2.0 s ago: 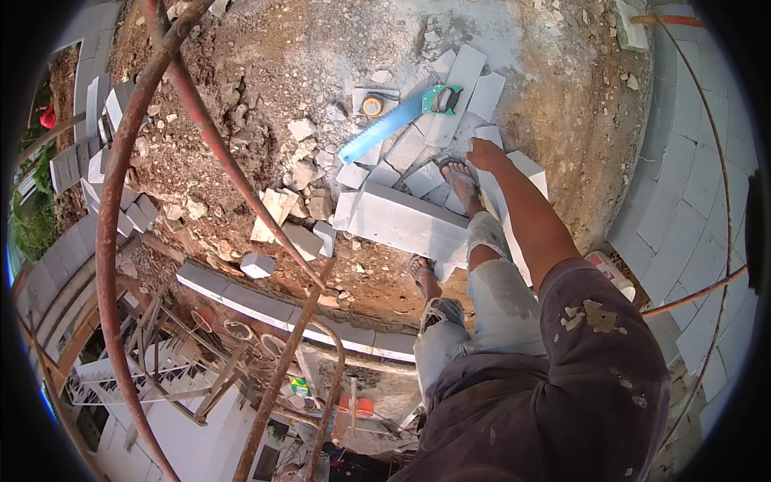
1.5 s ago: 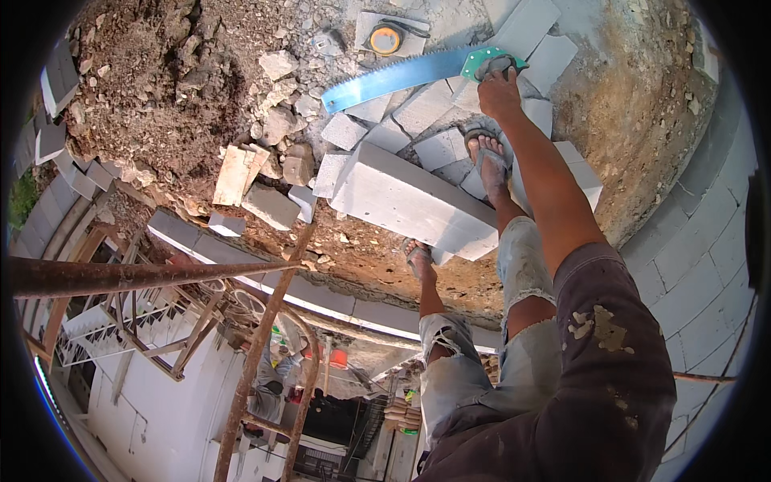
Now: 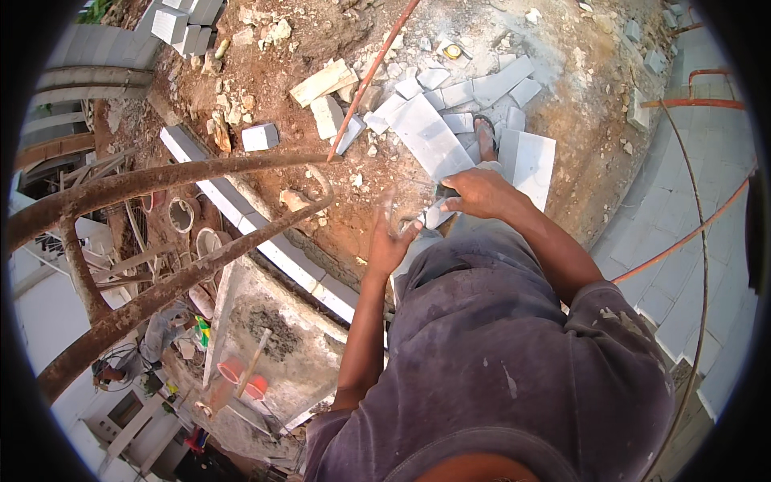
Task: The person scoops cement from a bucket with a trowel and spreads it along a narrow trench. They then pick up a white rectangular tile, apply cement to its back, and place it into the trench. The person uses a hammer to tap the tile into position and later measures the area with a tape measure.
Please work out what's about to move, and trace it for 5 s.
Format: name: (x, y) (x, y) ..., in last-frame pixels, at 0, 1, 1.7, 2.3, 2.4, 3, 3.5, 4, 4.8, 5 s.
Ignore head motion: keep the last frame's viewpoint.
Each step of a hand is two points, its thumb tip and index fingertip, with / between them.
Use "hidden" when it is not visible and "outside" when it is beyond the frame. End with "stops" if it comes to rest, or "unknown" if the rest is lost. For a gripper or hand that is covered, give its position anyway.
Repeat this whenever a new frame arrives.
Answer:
hand saw with blue blade and green handle: (441, 202) (417, 305) (369, 295) (344, 316) (351, 331) (395, 358) (337, 341) (322, 334) (163, 224) (145, 207)
yellow and black tape measure: (452, 51) (460, 50) (524, 130) (409, 164) (400, 171) (464, 217) hidden hidden (191, 142) (133, 163)
left hand: (409, 221)/(387, 191) (407, 308)/(401, 309) (359, 292)/(357, 287) (334, 309)/(332, 305) (341, 321)/(341, 317) (387, 347)/(391, 345) (329, 336)/(335, 335) (320, 333)/(328, 332) (157, 208)/(161, 207) (139, 190)/(142, 188)
right hand: (450, 206)/(456, 189) (454, 62)/(449, 50) (525, 127)/(522, 127) (400, 141)/(399, 156) (388, 152)/(396, 162) (449, 211)/(469, 210) (410, 229)/(425, 217) (372, 209)/(391, 209) (191, 135)/(202, 140) (137, 169)/(141, 159)

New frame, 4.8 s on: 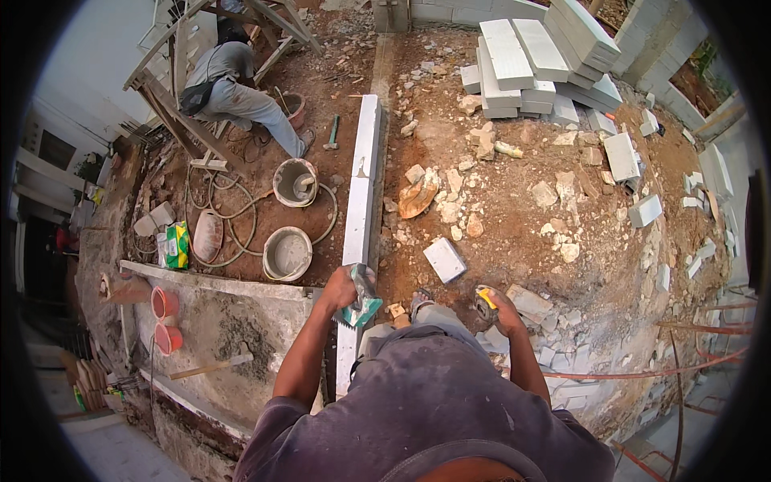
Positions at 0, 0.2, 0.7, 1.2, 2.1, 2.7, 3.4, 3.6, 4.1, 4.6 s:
hand saw with blue blade and green handle: (359, 308) (367, 269) (354, 179) (290, 103) (429, 131) (448, 80) (465, 74) (464, 71) (458, 64) (445, 59)
yellow and black tape measure: (487, 302) (434, 228) (377, 145) (523, 84) outside outside outside outside outside outside
left hand: (372, 283)/(371, 280) (382, 239)/(382, 235) (369, 154)/(370, 154) (306, 88)/(304, 95) (419, 129)/(423, 134) (426, 82)/(432, 94) (450, 78)/(453, 87) (444, 79)/(448, 89) (440, 75)/(446, 85) (435, 68)/(437, 78)
right hand: (491, 293)/(479, 293) (428, 240)/(425, 211) (381, 155)/(367, 135) (523, 89)/(513, 83) outside outside (379, 2)/outside (379, 3)/outside (378, 2)/outside (384, 2)/outside

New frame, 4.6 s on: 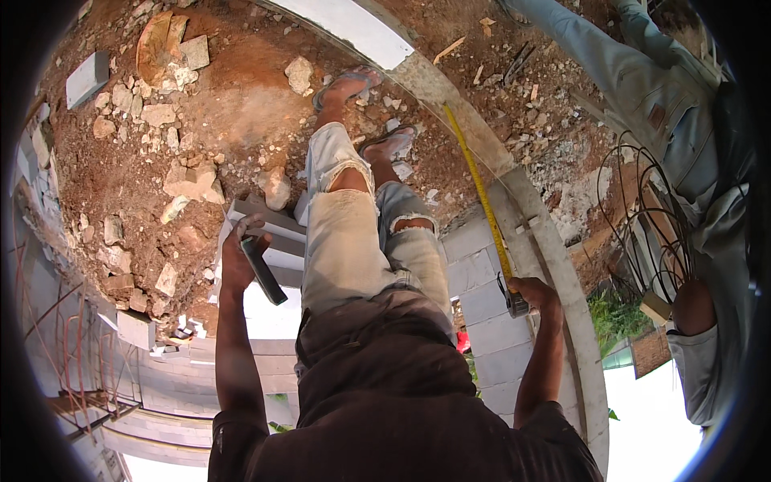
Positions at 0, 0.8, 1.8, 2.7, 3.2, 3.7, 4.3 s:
hand saw with blue blade and green handle: (263, 271) (252, 247) (212, 194) (256, 99) (245, 157) (356, 229) (536, 311)
yellow and black tape measure: (517, 300) (525, 296) (446, 316) (512, 316) (599, 296) (618, 106) (572, 40)
left hand: (266, 236)/(258, 217) (260, 215)/(252, 194) (228, 153)/(224, 136) (319, 40)/(306, 39) (269, 91)/(263, 74) (358, 174)/(339, 153) (547, 274)/(513, 259)
right hand: (510, 281)/(512, 295) (517, 279)/(522, 293) (450, 304)/(444, 298) (531, 321)/(525, 305) (608, 310)/(613, 288) (635, 92)/(619, 88) (568, 46)/(575, 37)

